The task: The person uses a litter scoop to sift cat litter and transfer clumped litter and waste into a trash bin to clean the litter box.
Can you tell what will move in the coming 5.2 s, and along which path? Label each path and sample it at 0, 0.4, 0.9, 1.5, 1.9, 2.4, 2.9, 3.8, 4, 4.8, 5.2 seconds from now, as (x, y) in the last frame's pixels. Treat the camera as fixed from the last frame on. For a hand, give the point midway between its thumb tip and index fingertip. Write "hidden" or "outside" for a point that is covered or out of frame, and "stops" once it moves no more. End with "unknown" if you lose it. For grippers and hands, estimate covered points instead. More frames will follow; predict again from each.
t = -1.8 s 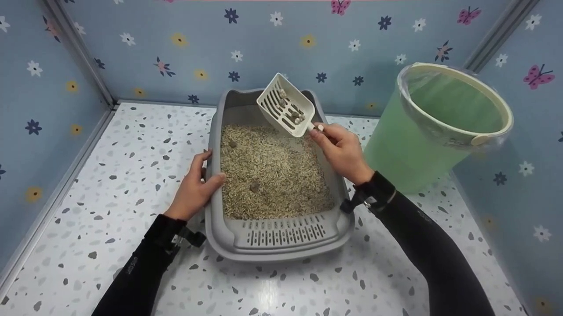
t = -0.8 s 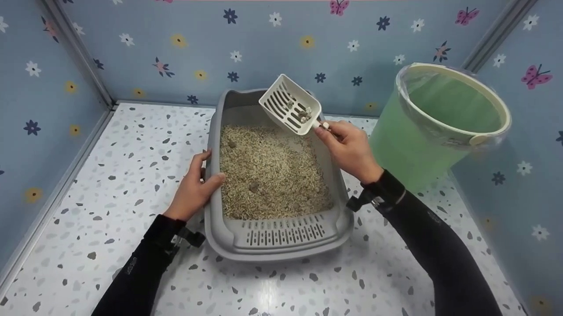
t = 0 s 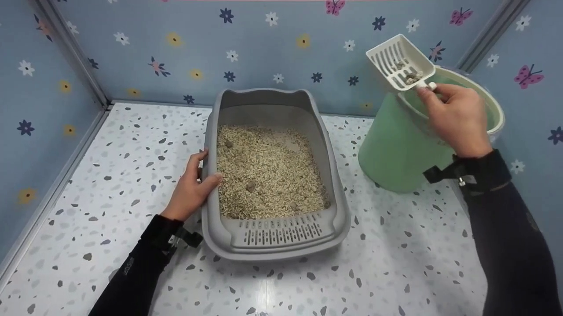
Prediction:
cream slotted litter scoop: (405, 67) (429, 73) (433, 80) (429, 73) (332, 115) (281, 186) (265, 184) (246, 146) (241, 141) (248, 129) (258, 109)
right hand: (412, 92) (435, 92) (447, 96) (450, 91) (354, 126) (300, 181) (281, 180) (262, 141) (255, 138) (269, 135) (275, 127)

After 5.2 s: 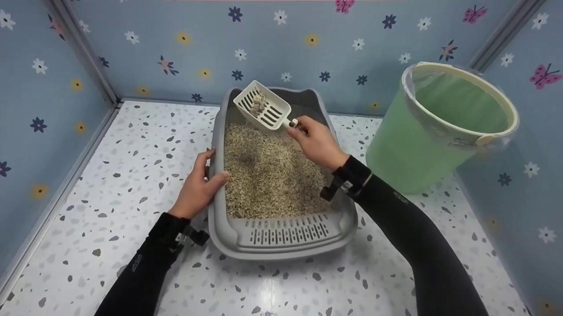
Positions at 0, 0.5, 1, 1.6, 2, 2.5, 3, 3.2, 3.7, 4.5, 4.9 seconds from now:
cream slotted litter scoop: (266, 108) (272, 101) (275, 132) (286, 146) (291, 133) (327, 105) (380, 84) (406, 77) (450, 79) (446, 97) (454, 87)
right hand: (283, 126) (286, 124) (291, 139) (303, 149) (307, 139) (347, 118) (396, 103) (417, 97) (456, 100) (472, 111) (476, 103)

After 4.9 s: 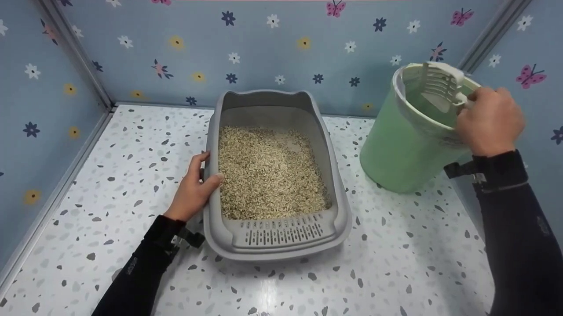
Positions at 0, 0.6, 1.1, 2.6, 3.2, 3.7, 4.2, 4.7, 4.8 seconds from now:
cream slotted litter scoop: (442, 87) (343, 98) (266, 141) (277, 158) stops
gray plastic litter box: (274, 176) (274, 176) (274, 176) (274, 176) (274, 175) (257, 176) (260, 177) (255, 176) (253, 176)
left hand: (211, 157) (211, 157) (211, 158) (211, 157) (209, 181) (187, 169) (180, 190) (165, 178) (172, 192)
right hand: (464, 102) (360, 113) (283, 148) (322, 124) (315, 142) (314, 153) (318, 147) (335, 143) (335, 137)

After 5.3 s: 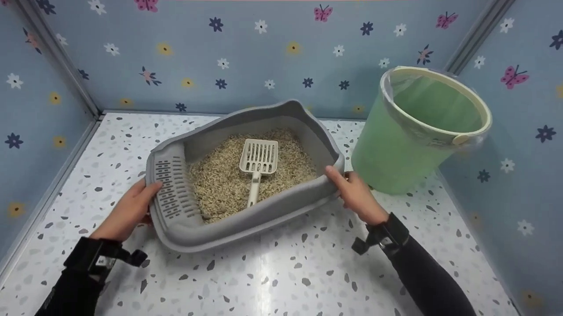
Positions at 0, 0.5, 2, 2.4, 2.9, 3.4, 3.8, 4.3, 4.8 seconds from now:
cream slotted litter scoop: (258, 162) (258, 162) (258, 162) (258, 162) (258, 162) (258, 162) (258, 162) (258, 162) (260, 179)
gray plastic litter box: (246, 176) (249, 176) (252, 174) (252, 174) (257, 175) stops
left hand: (157, 177) (167, 205) (181, 165) (187, 162) (190, 170) (190, 159) (190, 157) (193, 157) (195, 156)
right hand: (326, 168) (324, 153) (327, 158) (325, 174) (323, 173) (319, 190) (319, 180) (243, 161) (231, 171)

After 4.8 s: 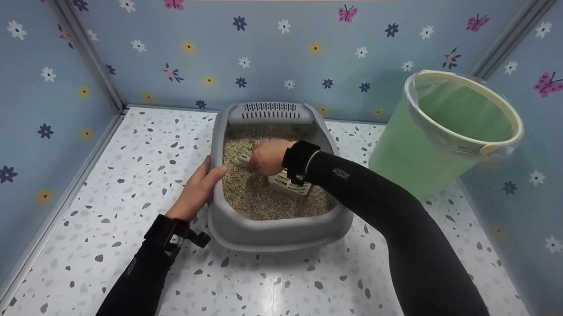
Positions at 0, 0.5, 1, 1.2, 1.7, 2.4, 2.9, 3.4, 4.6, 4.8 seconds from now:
cream slotted litter scoop: (284, 181) (285, 178) (293, 169) (296, 167) (291, 153) (298, 138) hidden hidden (279, 141) (269, 142)
right hand: (248, 170) (255, 155) (282, 139) (294, 130) (306, 130) (310, 122) (300, 116) (297, 120) (290, 127) (282, 133)

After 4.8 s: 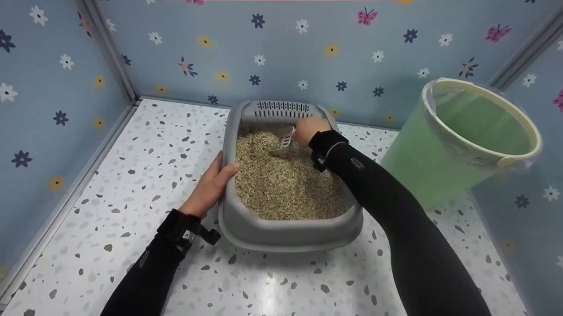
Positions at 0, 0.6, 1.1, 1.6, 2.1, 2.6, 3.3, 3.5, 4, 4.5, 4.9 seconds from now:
cream slotted litter scoop: (284, 141) (267, 137) (261, 139) (259, 158) (258, 162) (271, 167) (262, 193) (261, 189) (258, 171) (280, 131) (284, 117)
right hand: (294, 133) (279, 133) (272, 136) (277, 152) (279, 153) (293, 154) (277, 185) (279, 180) (280, 167) (299, 143) (303, 134)

